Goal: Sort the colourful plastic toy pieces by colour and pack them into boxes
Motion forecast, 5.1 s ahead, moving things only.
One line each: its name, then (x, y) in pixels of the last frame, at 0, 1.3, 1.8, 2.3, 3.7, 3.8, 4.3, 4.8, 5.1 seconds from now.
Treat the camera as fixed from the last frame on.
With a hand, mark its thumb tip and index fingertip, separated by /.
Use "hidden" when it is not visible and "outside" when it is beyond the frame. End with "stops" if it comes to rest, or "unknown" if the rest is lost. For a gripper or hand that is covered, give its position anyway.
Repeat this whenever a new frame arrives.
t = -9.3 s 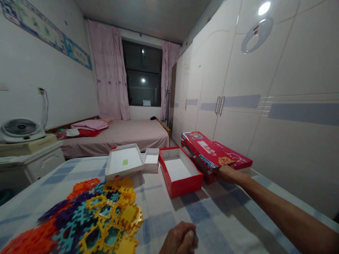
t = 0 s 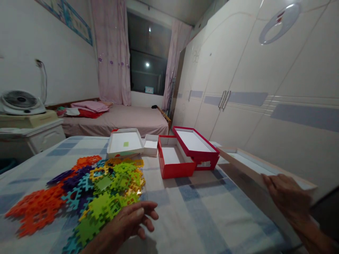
red printed toy box: (204, 161) (202, 159) (201, 157) stops
shallow beige box tray: (260, 169) (222, 158) stops
open red box: (174, 157) (174, 155) (174, 148) stops
white lid with green sticker: (126, 143) (126, 143) (126, 143) (123, 139) (136, 133) (140, 134) (149, 141) stops
small grey box: hidden hidden hidden hidden (121, 136) (121, 136) (121, 136) (123, 145) (119, 145)
left hand: (144, 209)/(155, 207) (169, 169)/(163, 152) (161, 157)/(160, 148) (116, 148)/(117, 151) (131, 145)/(132, 147) (136, 145)/(137, 147) (144, 153)/(149, 149) (123, 153)/(123, 148) (100, 159)/(99, 153)
right hand: (261, 176)/(266, 186) (205, 161)/(210, 156) unknown

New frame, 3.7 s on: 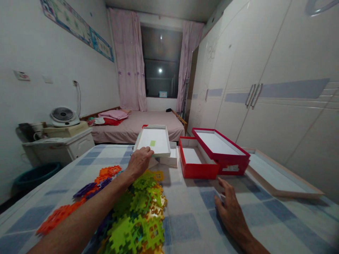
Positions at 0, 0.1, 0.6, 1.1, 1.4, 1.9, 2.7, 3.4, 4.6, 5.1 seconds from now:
white lid with green sticker: (154, 141) (159, 142) (168, 150) (165, 151) stops
small grey box: (136, 150) (136, 150) (136, 150) (141, 155) stops
pile of colourful plastic pieces: (122, 208) (122, 208) (122, 208) (122, 208) (122, 208) (112, 228) (130, 226) (141, 218) (162, 245) (162, 246)
left hand: (149, 156)/(151, 158) (154, 156)/(156, 158) (163, 165)/(168, 160) (142, 163)/(141, 158) (119, 171)/(119, 164) (93, 198)/(90, 187) (176, 205)/(178, 197) unknown
right hand: (218, 195)/(218, 180) (219, 195)/(218, 180) (219, 197)/(217, 181) (216, 195)/(216, 182) (215, 196)/(215, 183) (159, 222)/(158, 193) (183, 214)/(182, 192) (197, 211)/(195, 193) (198, 208)/(197, 191) (204, 203)/(202, 189)

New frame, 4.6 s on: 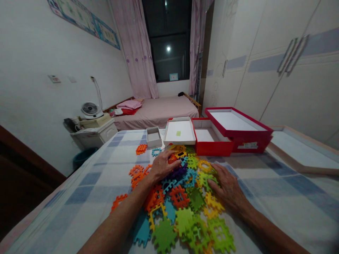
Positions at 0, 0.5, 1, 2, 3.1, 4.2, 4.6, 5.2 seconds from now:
pile of colourful plastic pieces: (177, 198) (178, 199) (174, 189) (176, 189) (181, 191) (187, 189) (191, 189) (192, 182)
left hand: (180, 161)/(177, 153) (216, 175)/(211, 156) (147, 150)/(143, 147) (169, 154)/(171, 151) (173, 247)/(179, 202) (175, 171)/(173, 163) (208, 208)/(207, 176) (188, 191)/(189, 166)
right hand: (210, 179)/(210, 165) (216, 175)/(215, 164) (182, 153)/(182, 147) unknown

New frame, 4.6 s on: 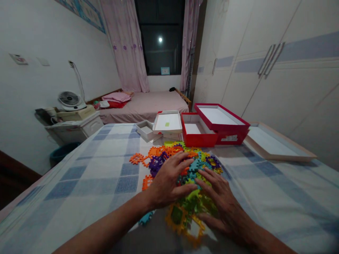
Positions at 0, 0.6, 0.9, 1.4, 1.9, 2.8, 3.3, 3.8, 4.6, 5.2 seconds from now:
lime green plastic piece: hidden hidden hidden hidden hidden (220, 173) (280, 176) (289, 183) stops
left hand: (194, 190)/(194, 163) (176, 178)/(178, 156) (146, 160)/(145, 155) (160, 146)/(162, 141) (149, 147)/(153, 147) (151, 148)/(153, 150) stops
right hand: (199, 217)/(194, 184) (196, 185)/(195, 162) (219, 195)/(222, 169) (222, 187)/(216, 177) (207, 183)/(207, 180) (219, 174)/(218, 173) (278, 173)/(277, 169) (221, 165)/(218, 153) (214, 169)/(211, 167) (204, 154)/(202, 149)

